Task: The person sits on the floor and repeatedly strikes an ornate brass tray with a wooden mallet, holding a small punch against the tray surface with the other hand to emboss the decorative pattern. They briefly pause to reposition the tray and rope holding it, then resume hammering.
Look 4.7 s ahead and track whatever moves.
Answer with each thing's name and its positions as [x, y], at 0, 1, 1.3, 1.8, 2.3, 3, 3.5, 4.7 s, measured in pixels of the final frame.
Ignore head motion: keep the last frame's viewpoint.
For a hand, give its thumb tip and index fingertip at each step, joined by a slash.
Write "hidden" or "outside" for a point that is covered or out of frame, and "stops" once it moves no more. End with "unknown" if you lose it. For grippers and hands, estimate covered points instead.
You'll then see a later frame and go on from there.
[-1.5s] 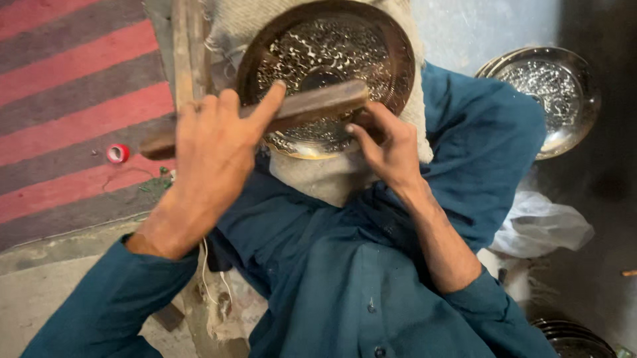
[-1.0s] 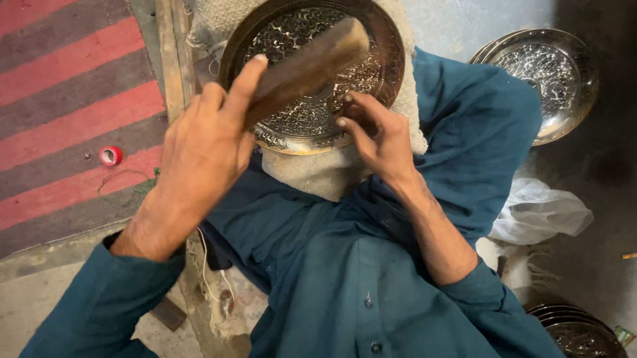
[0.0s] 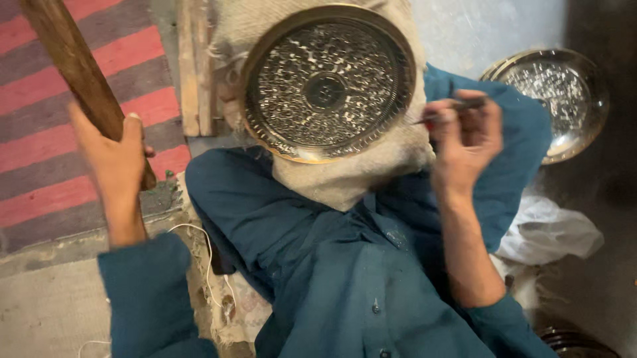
flat wooden mallet stick: [88, 85] [188, 115] [175, 106] [144, 101] [151, 116] [153, 110] [153, 105] hidden
small metal punch: [450, 110] [466, 116] [467, 115] [461, 116] [460, 115] [460, 117] [463, 116] hidden
left hand: [136, 115]/[85, 86] [197, 119]/[169, 91] [193, 116]/[167, 95] [168, 107]/[137, 93] [174, 111]/[147, 104] [176, 111]/[156, 108] [176, 105]/[154, 105] outside
right hand: [444, 97]/[461, 82] [458, 89]/[483, 72] [459, 92]/[479, 74] [452, 95]/[474, 79] [451, 100]/[470, 82] [452, 102]/[471, 86] [453, 101]/[471, 85] [452, 97]/[474, 79]

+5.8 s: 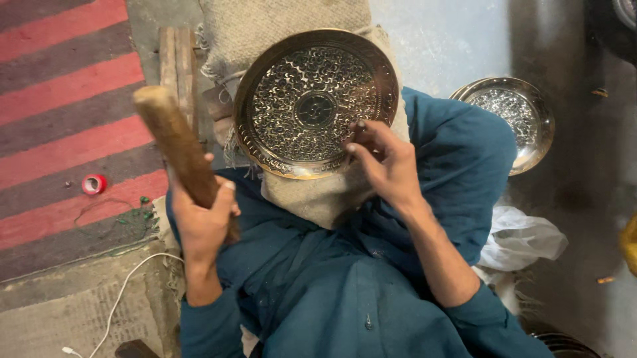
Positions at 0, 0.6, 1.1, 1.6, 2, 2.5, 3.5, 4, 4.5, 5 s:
flat wooden mallet stick: [189, 164] [265, 149] [257, 151] [258, 149] [254, 147] [269, 130] [277, 122] [277, 117] [260, 128] [263, 142]
left hand: [227, 185]/[204, 159] [262, 180]/[254, 129] [251, 175]/[265, 117] [249, 167]/[273, 109] [251, 153]/[288, 105] [254, 147]/[282, 88] [259, 147]/[286, 83] [256, 150]/[278, 82] [246, 152]/[271, 93] [253, 168]/[273, 105]
right hand: [353, 148]/[355, 127] [348, 138]/[355, 116] [345, 139]/[352, 116] [341, 139]/[347, 114] [335, 136]/[342, 112] [337, 137]/[346, 112] [336, 140]/[344, 114] [339, 137]/[347, 115] [343, 136]/[349, 112] [344, 139]/[349, 112]

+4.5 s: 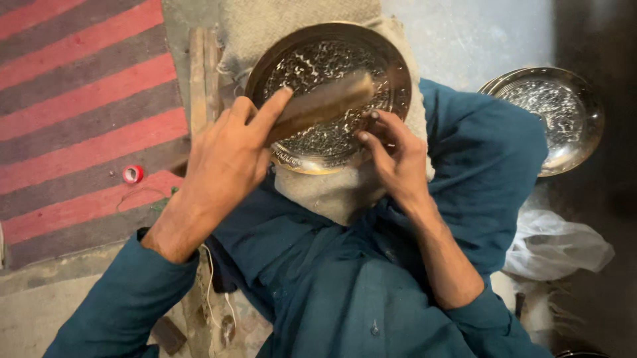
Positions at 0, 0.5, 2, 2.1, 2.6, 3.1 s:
flat wooden mallet stick: [276, 123] [279, 136] [289, 123] [271, 136] [285, 124] [270, 140]
left hand: [263, 146]/[287, 88] [270, 162]/[289, 100] [276, 151]/[293, 87] [262, 135]/[298, 92] [273, 149]/[295, 86] [262, 144]/[287, 101]

